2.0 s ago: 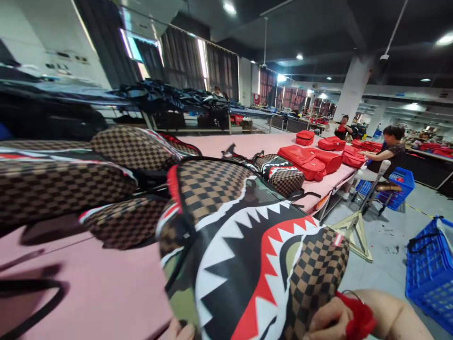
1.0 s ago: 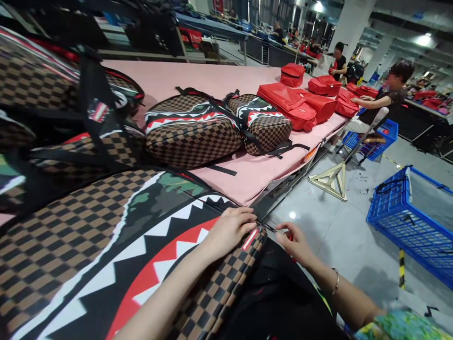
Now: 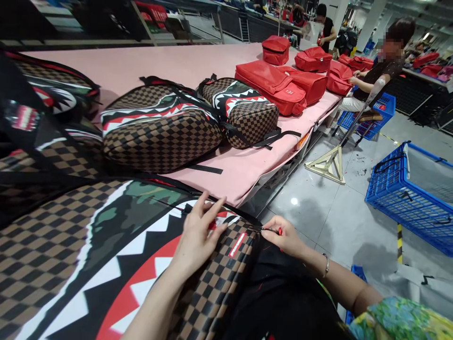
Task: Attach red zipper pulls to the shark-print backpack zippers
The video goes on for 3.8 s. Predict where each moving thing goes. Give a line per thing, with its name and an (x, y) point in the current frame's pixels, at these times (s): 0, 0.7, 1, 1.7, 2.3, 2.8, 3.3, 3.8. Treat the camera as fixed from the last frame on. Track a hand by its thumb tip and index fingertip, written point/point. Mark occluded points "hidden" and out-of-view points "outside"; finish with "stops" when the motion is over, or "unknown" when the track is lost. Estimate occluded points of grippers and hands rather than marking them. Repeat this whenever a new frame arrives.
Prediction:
checkered shark-print backpack: (127, 264) (139, 255) (137, 258) (133, 261) (127, 269) (120, 276) (117, 282) (120, 277)
red-handled thread snips: (272, 230) (271, 233) (271, 226) (264, 204) (250, 218) (269, 231) (259, 260) (271, 234)
left hand: (227, 219)/(227, 212) (243, 230)/(247, 229) (223, 222)/(222, 222) (222, 266)/(226, 260) (226, 264)/(228, 263) (225, 263)/(226, 263) (227, 264)/(229, 265) (218, 273)/(224, 278)
right hand: (262, 234)/(266, 233) (262, 240)/(261, 235) (264, 231)/(262, 226) (258, 223)/(254, 222) (245, 239)/(241, 241) (254, 247)/(252, 242) (245, 272)/(248, 263) (257, 239)/(260, 234)

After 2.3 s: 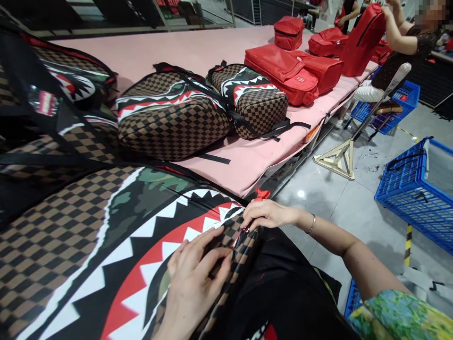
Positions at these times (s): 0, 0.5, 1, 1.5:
checkered shark-print backpack: (131, 255) (124, 261) (121, 267) (122, 264)
red-handled thread snips: (253, 211) (272, 225) (260, 253) (273, 229)
left hand: (226, 256)/(229, 255) (226, 255)/(227, 254) (227, 256)/(229, 257) (217, 265)/(223, 270)
right hand: (247, 232)/(244, 233) (255, 241)/(254, 235) (246, 264)/(249, 255) (259, 233)/(263, 228)

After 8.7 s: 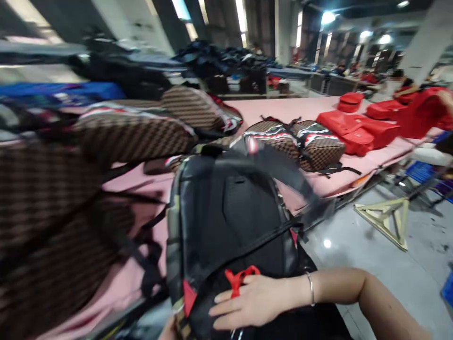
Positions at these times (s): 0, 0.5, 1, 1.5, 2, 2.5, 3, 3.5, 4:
checkered shark-print backpack: (230, 236) (231, 236) (232, 230) (229, 229) (226, 241) (228, 230) (227, 227) stops
red-handled thread snips: (237, 293) (268, 292) (271, 257) (247, 258) (263, 253) (261, 260) (256, 256) (253, 261) (251, 251)
right hand: (233, 322)/(220, 331) (268, 305)/(249, 316) (258, 266)/(256, 260) (236, 261)/(242, 272) (253, 266)/(251, 256) (251, 273)/(251, 266) (249, 272)/(252, 264) (244, 277)/(245, 265) (242, 273)/(244, 262)

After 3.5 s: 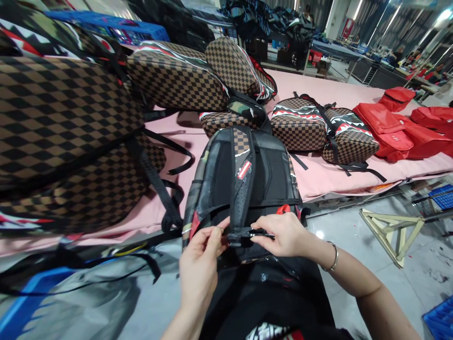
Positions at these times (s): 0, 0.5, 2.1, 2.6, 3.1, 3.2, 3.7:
red-handled thread snips: (262, 230) (262, 221) (258, 209) (265, 209) (273, 208) (273, 217) (270, 220)
right hand: (251, 242)/(253, 231) (250, 238)/(253, 229) (246, 216)/(248, 211) unknown

